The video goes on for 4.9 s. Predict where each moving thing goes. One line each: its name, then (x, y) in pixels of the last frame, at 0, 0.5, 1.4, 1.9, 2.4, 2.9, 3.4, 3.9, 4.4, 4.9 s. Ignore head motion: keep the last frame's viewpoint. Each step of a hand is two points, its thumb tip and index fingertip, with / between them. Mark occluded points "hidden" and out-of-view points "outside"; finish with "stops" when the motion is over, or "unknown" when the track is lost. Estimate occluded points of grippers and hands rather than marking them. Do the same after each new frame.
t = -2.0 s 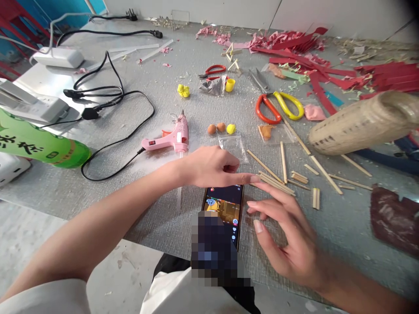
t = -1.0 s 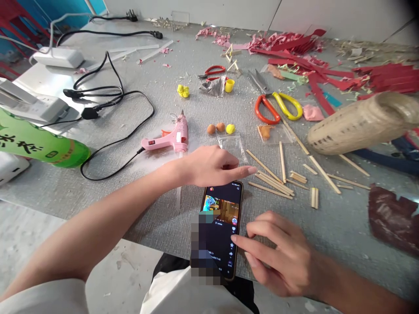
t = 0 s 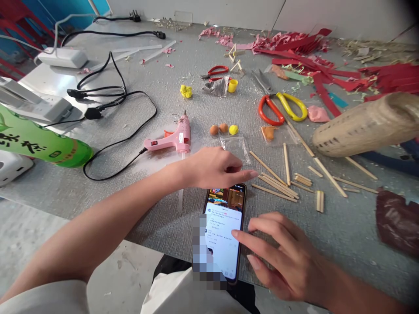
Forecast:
left hand: (259, 175)/(224, 178) (258, 176)/(225, 180) (257, 177)/(225, 180) (255, 177)/(224, 179) (253, 177)/(225, 180) (251, 177)/(226, 179) stops
right hand: (255, 251)/(236, 234) (254, 240)/(239, 216) (253, 232)/(241, 206) (254, 230)/(242, 206) (253, 230)/(241, 206) stops

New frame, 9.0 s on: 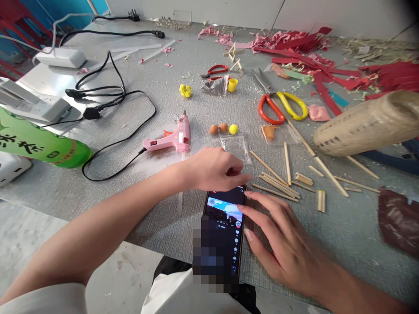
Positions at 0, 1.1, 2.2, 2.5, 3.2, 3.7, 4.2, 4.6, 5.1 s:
right hand: (250, 230)/(238, 207) (250, 230)/(239, 207) (254, 229)/(249, 201) (253, 229)/(247, 202) stops

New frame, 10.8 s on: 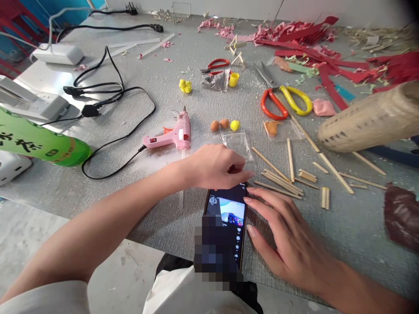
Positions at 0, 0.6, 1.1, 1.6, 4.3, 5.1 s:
right hand: (253, 226)/(245, 200) (253, 227)/(244, 200) (252, 227)/(244, 201) (252, 226)/(244, 200) (278, 266)/(253, 255) (274, 258)/(245, 246)

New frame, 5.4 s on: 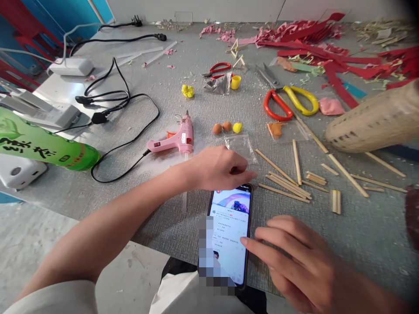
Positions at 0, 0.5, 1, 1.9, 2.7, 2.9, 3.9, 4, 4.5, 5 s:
right hand: (274, 259)/(243, 243) (265, 229)/(243, 206) (264, 236)/(241, 214) (265, 229)/(253, 198) (262, 226)/(251, 198) stops

